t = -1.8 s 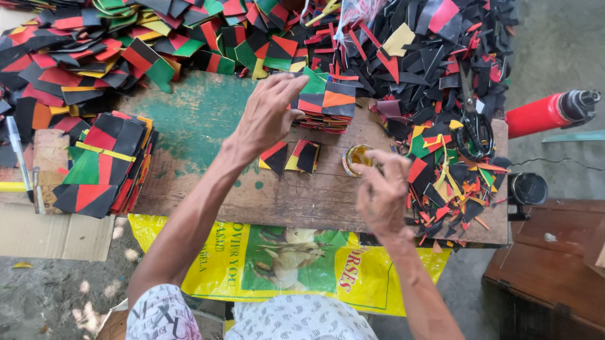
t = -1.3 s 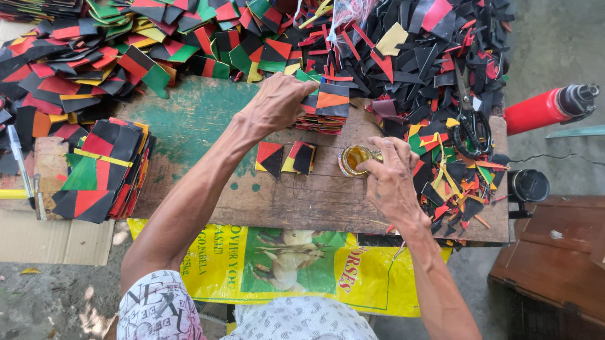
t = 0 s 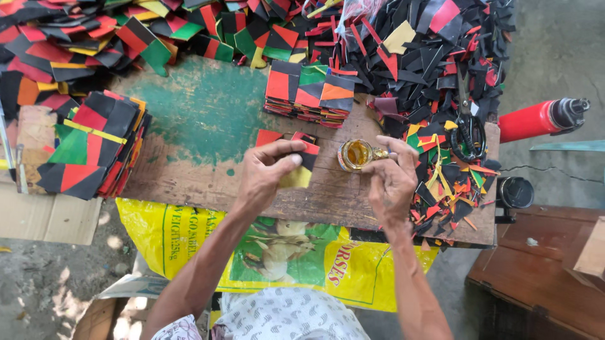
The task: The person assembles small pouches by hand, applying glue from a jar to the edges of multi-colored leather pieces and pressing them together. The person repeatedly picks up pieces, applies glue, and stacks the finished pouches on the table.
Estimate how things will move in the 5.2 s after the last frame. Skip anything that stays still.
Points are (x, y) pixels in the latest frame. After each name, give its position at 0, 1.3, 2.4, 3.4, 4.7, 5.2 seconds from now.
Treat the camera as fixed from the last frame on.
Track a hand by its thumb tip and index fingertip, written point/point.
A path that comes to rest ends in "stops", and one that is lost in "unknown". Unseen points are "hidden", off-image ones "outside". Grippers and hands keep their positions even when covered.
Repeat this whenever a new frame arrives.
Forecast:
yellow, black and red leather piece: (299, 167) (309, 174) (294, 165) (311, 174) (303, 161) (295, 156)
left hand: (300, 162)/(302, 145) (316, 178)/(315, 155) (301, 174)/(299, 158) (315, 187)/(316, 164) (310, 175)/(306, 147) (301, 166)/(292, 144)
right hand: (373, 170)/(366, 166) (327, 188)/(326, 171) (376, 170)/(362, 160) (329, 181)/(334, 159) (322, 203)/(320, 177) (313, 205)/(314, 177)

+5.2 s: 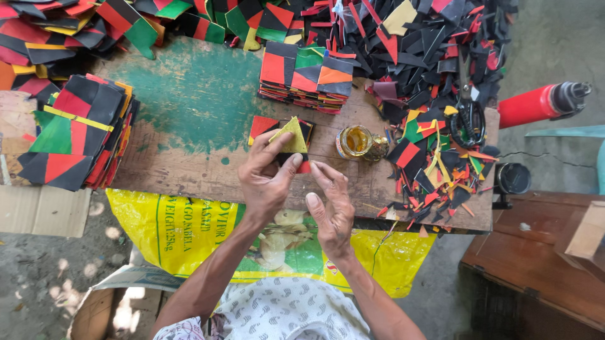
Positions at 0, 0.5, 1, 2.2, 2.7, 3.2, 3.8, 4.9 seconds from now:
yellow, black and red leather piece: (292, 145) (269, 135) (265, 129) stops
black leather piece with orange wedge: (336, 75) (336, 75) (336, 75) (345, 78) (284, 142) (303, 163) (313, 172) (310, 166)
left hand: (297, 155)/(287, 131) (266, 136)/(267, 119) (272, 130)/(268, 109) (327, 80)/(343, 58) (277, 140)/(285, 122) (299, 163)/(297, 157) (321, 178)/(323, 156) (317, 171)/(318, 150)
right hand: (310, 195)/(311, 166) (357, 180)/(358, 164) (376, 167)/(357, 148) (374, 164)/(364, 156) (364, 160)/(364, 153) (375, 174)/(361, 168) (335, 176)/(336, 155) (326, 186)/(328, 169)

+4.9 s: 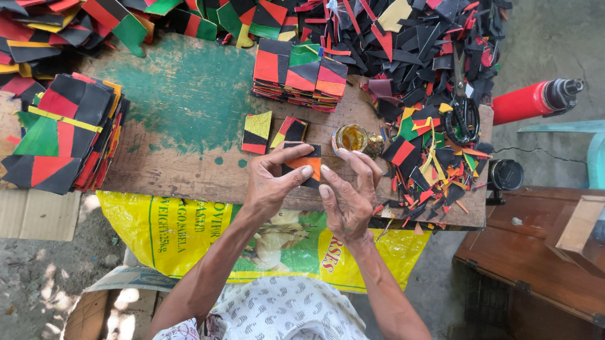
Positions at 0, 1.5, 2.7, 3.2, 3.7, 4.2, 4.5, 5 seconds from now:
black leather piece with orange wedge: (303, 166) (295, 153) (266, 133) (258, 133) stops
black leather piece with red patch: (270, 62) (270, 62) (270, 62) (270, 62) (270, 62) (280, 65) (278, 87) (285, 161)
left hand: (311, 172)/(312, 150) (307, 164)/(302, 136) (265, 135)/(263, 114) (267, 98)/(265, 39) (272, 91)/(289, 29) (273, 89)/(298, 26) (283, 113)/(280, 47) (278, 151)/(292, 143)
right hand: (320, 186)/(322, 169) (321, 196)/(317, 166) (377, 182)/(392, 158) (368, 164)/(351, 149) (381, 169)/(365, 157) (374, 164)/(359, 155) (373, 165)/(358, 155) (364, 162)/(363, 154)

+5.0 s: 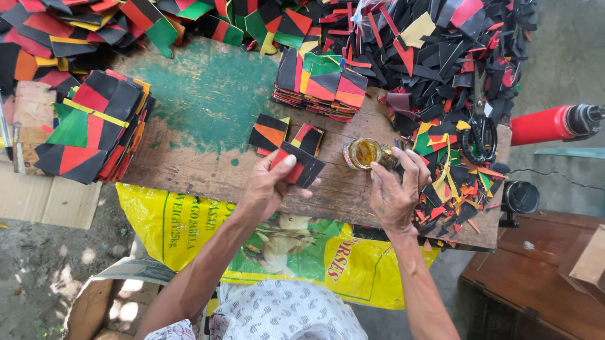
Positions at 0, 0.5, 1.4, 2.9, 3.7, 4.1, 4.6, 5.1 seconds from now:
black leather piece with red patch: (296, 166) (317, 187) (317, 180) (298, 160) (237, 127) stops
green, yellow, black and red leather piece: (322, 77) (322, 77) (322, 77) (322, 77) (322, 77) (322, 77) (322, 77) (334, 83)
left hand: (290, 156)/(304, 150) (320, 186)/(319, 168) (325, 191)/(326, 168) (311, 169)/(302, 145) (242, 132)/(241, 110) (254, 119)/(248, 100) (322, 99)/(321, 69) (327, 96)/(325, 67)
right hand: (374, 173)/(373, 165) (344, 191)/(346, 171) (337, 196)/(339, 173) (322, 208)/(321, 188) (385, 173)/(371, 166) (388, 176)/(376, 170) stops

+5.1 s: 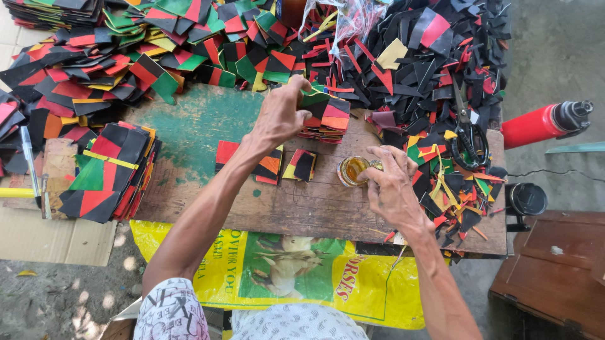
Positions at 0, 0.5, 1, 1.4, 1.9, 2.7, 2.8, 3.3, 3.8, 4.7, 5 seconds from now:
green, yellow, black and red leather piece: (313, 102) (290, 183) (306, 193) (309, 192) (311, 191) (304, 185) (305, 184) (301, 179) (302, 177) (307, 188) (308, 189)
left hand: (310, 115)/(305, 89) (279, 179)/(298, 165) (301, 196)/(303, 182) (311, 198)/(312, 178) (313, 196)/(314, 178) (308, 190)/(305, 168) (308, 190)/(306, 168) (303, 184)/(299, 164) (300, 186)/(291, 170) (307, 197)/(306, 173) (310, 197)/(310, 171)
right hand: (373, 185)/(363, 180) (381, 202)/(367, 189) (326, 202)/(327, 182) (321, 197)/(323, 176) (322, 202)/(324, 179) (322, 212)/(316, 199) (326, 212)/(318, 192) (313, 216)/(310, 201) (372, 180)/(357, 171) (321, 197)/(325, 172) (321, 196)/(323, 171)

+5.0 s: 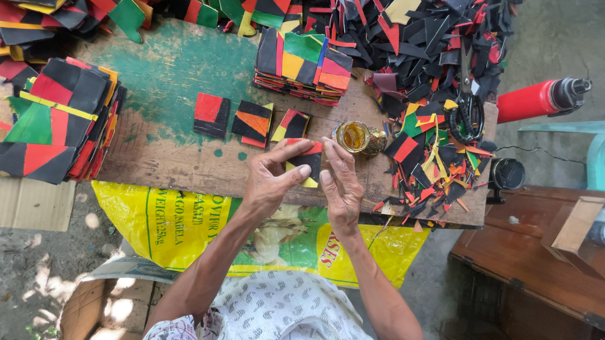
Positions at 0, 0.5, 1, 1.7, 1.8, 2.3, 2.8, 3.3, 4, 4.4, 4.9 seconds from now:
green, yellow, black and red leather piece: (303, 162) (304, 162) (299, 157) (295, 149) (296, 150) (294, 146) (286, 144) (290, 157) (214, 110) stops
left hand: (309, 173)/(310, 144) (310, 173)/(311, 144) (305, 167)/(304, 139) (306, 164)/(298, 129) (306, 165)/(300, 129) (305, 160)/(296, 125) (301, 157)/(289, 124) (292, 166)/(300, 147) (215, 115)/(214, 95) (212, 119)/(201, 93) (273, 100)/(267, 77)
right hand: (322, 172)/(326, 145) (323, 177)/(325, 146) (318, 183)/(317, 162) (322, 195)/(318, 159) (321, 193)/(316, 159) (323, 193)/(318, 169) (317, 197)/(314, 162) (328, 191)/(306, 166) (354, 182)/(351, 162) (372, 159)/(353, 135) (380, 163)/(362, 149)

